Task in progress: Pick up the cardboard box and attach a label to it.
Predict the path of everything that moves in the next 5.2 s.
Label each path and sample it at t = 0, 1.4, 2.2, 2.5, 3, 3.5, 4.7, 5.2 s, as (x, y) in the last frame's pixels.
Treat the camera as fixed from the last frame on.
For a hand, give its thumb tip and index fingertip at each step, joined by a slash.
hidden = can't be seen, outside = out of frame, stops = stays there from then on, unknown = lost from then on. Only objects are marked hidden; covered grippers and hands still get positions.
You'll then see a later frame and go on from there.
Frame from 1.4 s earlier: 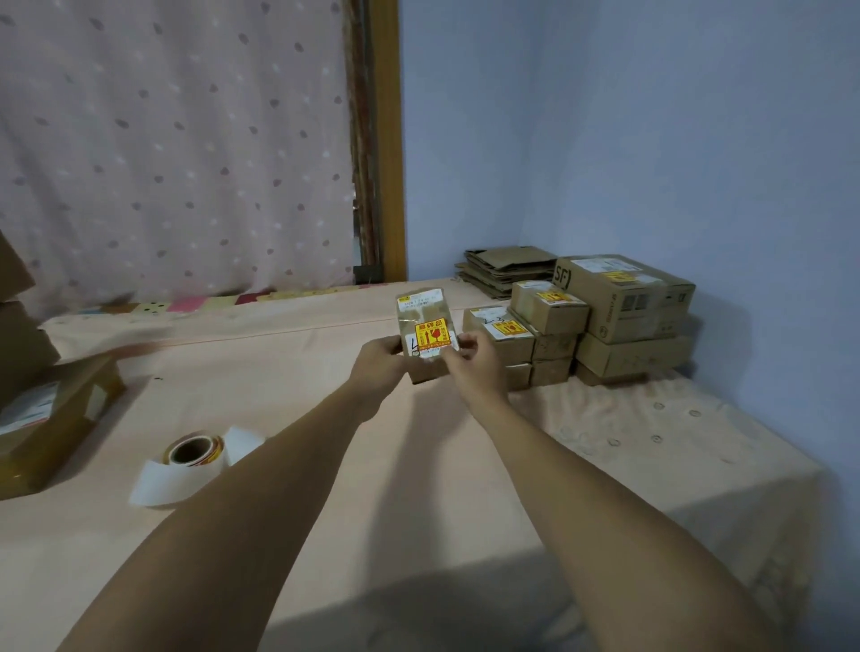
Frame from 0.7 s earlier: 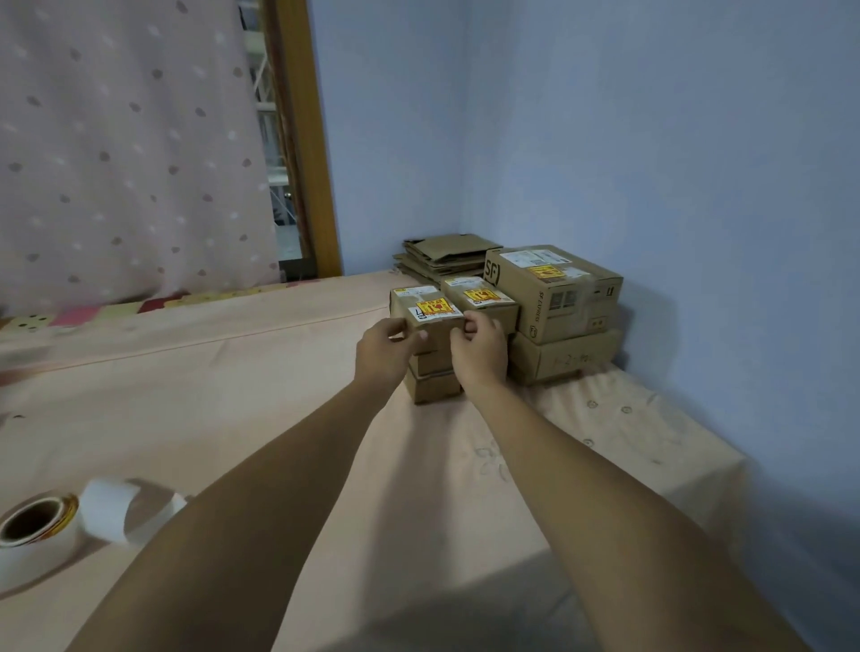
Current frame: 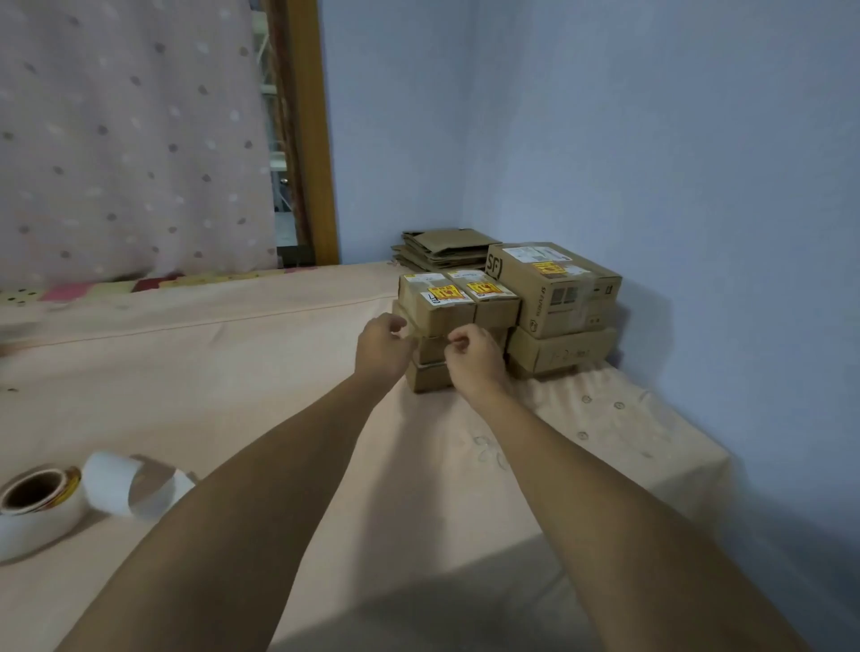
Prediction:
roll of yellow labels with white backing strip: (40, 500) outside outside stops
long taped cardboard box: outside outside outside outside outside outside (126, 278) (144, 358)
left hand: (412, 335)/(404, 321) outside outside outside outside outside (4, 322)/(2, 275) (31, 342)/(89, 268)
right hand: (453, 347)/(448, 339) outside outside outside outside outside (137, 227)/(189, 223) (153, 374)/(130, 268)

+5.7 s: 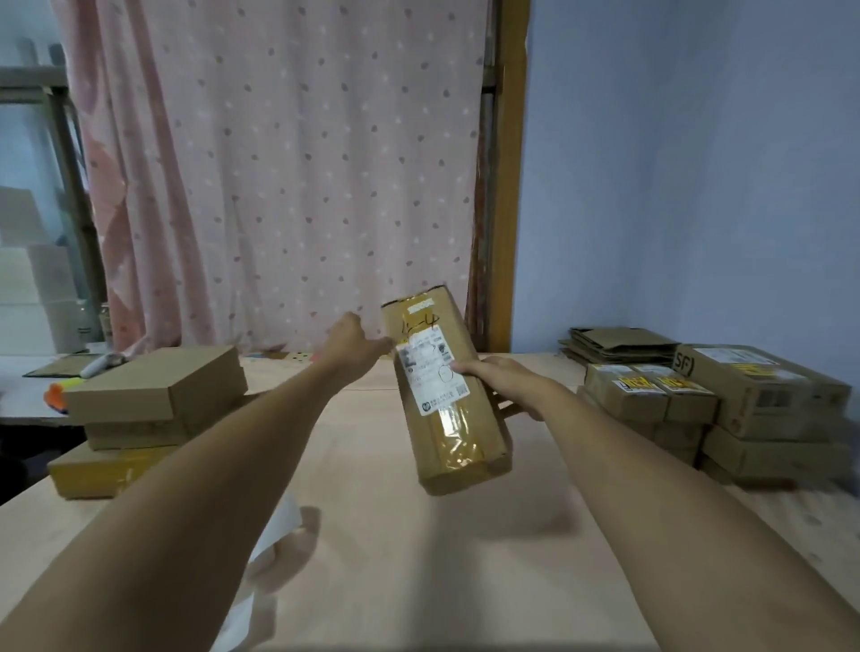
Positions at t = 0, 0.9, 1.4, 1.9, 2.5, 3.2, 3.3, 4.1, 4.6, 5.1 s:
roll of yellow labels with white backing strip: (269, 540) (269, 540) (269, 540) (258, 543) (302, 448) (366, 408) stops
long taped cardboard box: (445, 389) (452, 465) (447, 474) stops
left hand: (395, 342)/(364, 325) (441, 442)/(431, 443) (302, 484)/(273, 487) (270, 549)/(251, 523) (293, 484)/(283, 478) (352, 445)/(367, 419) (352, 450)/(376, 421) (373, 429)/(376, 424) (365, 434)/(364, 429) (364, 428)/(368, 421)
right hand: (450, 365)/(462, 376) (466, 439)/(466, 446) (366, 424)/(367, 418) (286, 523)/(309, 529) (314, 437)/(311, 451) (375, 405)/(376, 409) (379, 415)/(380, 407) (379, 415)/(379, 414) (378, 401)/(377, 417) (381, 408)/(383, 410)

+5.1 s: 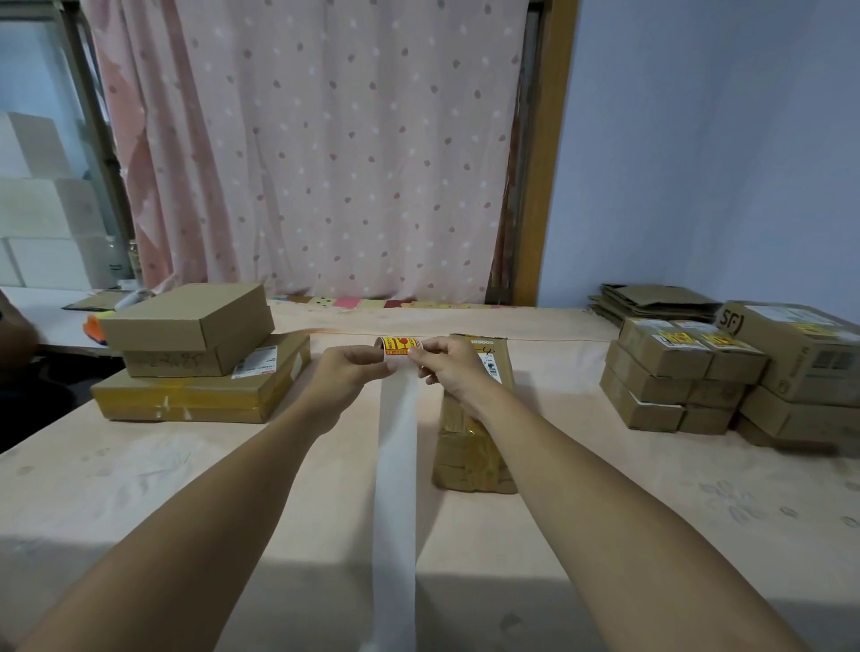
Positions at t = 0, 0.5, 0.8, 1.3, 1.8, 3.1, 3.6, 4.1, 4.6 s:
roll of yellow labels with white backing strip: (398, 352) (388, 358) (383, 368) (382, 374) (381, 379) hidden hidden hidden hidden
yellow and red fragile label: (399, 345) (395, 353) (390, 362) (391, 371) (415, 368) (481, 343) (511, 369) (495, 390) (494, 392)
left hand: (393, 367)/(398, 360) (391, 368)/(394, 365) (391, 375)/(390, 377) (389, 380)/(374, 393) (380, 400)/(380, 396) (466, 347)/(464, 359) (494, 364)/(490, 362) (478, 382)/(479, 377) (485, 383)/(478, 377)
right hand: (411, 348)/(412, 351) (392, 355)/(395, 346) (390, 364)/(394, 358) (392, 368)/(392, 367) (434, 355)/(430, 365) (492, 349)/(488, 344) (521, 358)/(521, 364) (506, 390)/(508, 393) (496, 394)/(501, 390)

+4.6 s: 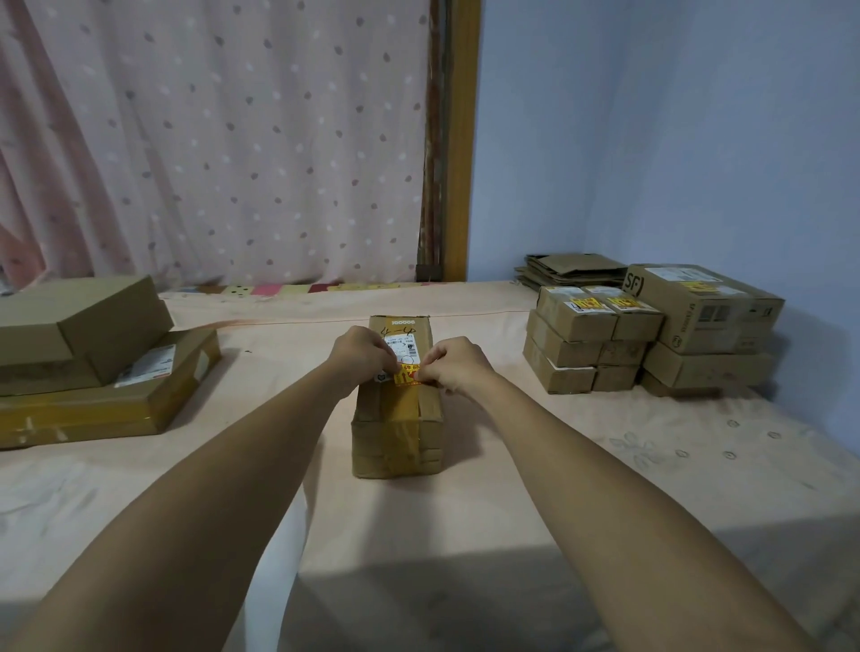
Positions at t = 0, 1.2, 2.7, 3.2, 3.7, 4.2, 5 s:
long taped cardboard box: (398, 398) (440, 372) (509, 361) (516, 355) stops
plain flat cardboard box: (75, 319) (75, 319) (75, 319) (75, 319) (75, 319) (3, 310) (59, 297)
yellow and red fragile label: (407, 374) (448, 344) (527, 341) stops
left hand: (401, 365)/(395, 359) (431, 364)/(422, 372) (518, 366)/(509, 356) (457, 354)/(449, 344) (206, 337)/(195, 333) outside (7, 320)/outside
right hand: (414, 375)/(419, 370) (469, 352)/(478, 361) (554, 364)/(570, 367) (479, 351)/(489, 340) (264, 328)/(287, 310) (72, 335)/(118, 320) (127, 302)/(147, 315)

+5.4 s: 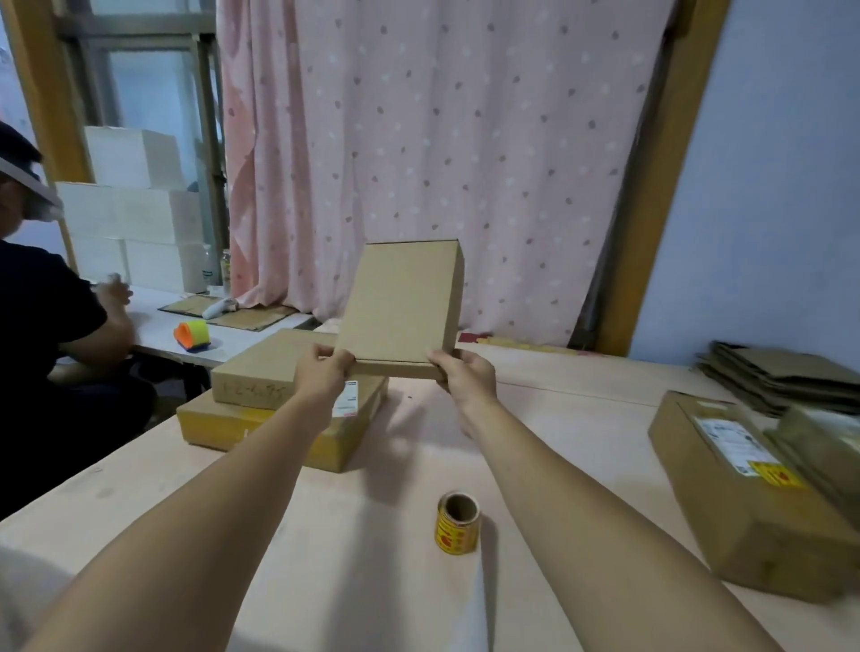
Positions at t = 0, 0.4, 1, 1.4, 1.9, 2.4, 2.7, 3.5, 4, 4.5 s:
plain flat cardboard box: (402, 307) (517, 311) (624, 400) (619, 436) (619, 435) (619, 478) (614, 458) (629, 539) (637, 551) (637, 551)
left hand: (351, 358)/(344, 359) (529, 316)/(540, 344) (609, 407)/(603, 413) (582, 440)/(575, 442) (619, 408)/(602, 424) (599, 435)/(577, 447) (570, 434)/(566, 442) (525, 480)/(528, 480) (477, 506)/(444, 500) (477, 507)/(460, 513)
right hand: (424, 352)/(431, 357) (553, 368)/(580, 333) (679, 413)/(695, 419) (662, 447)/(671, 452) (634, 425)/(666, 406) (670, 464)/(675, 457) (656, 466)/(657, 492) (650, 500)/(653, 483) (519, 493)/(519, 493) (530, 499)/(526, 506)

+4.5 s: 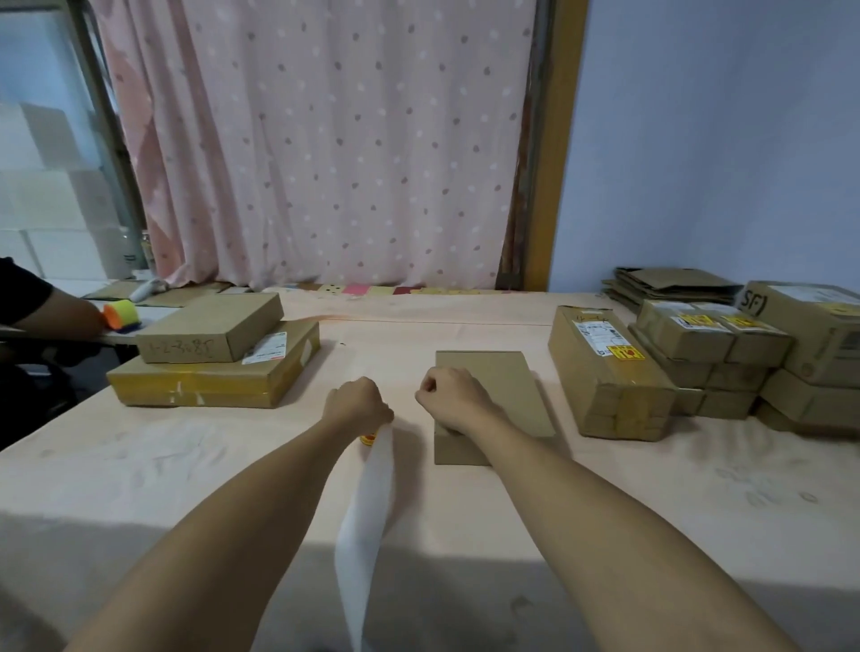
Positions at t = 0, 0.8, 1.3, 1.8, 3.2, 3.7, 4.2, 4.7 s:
roll of yellow labels with white backing strip: (374, 430) (405, 358) (415, 366) (405, 371) (378, 416) stops
yellow and red fragile label: hidden (405, 348) (415, 361) (413, 367) (453, 375) (488, 358) (510, 357) (528, 396)
left hand: (387, 410)/(372, 417) (406, 373)/(396, 379) (410, 385)/(408, 390) (404, 386)/(387, 391) (372, 431)/(358, 428) (470, 341)/(468, 376) (497, 354)/(500, 362) (518, 388)/(510, 399)
right hand: (425, 394)/(424, 401) (422, 372)/(423, 368) (427, 369)/(429, 368) (413, 372)/(415, 360) (476, 362)/(474, 363) (506, 346)/(511, 352) (541, 349)/(543, 362) (541, 393)/(541, 393)

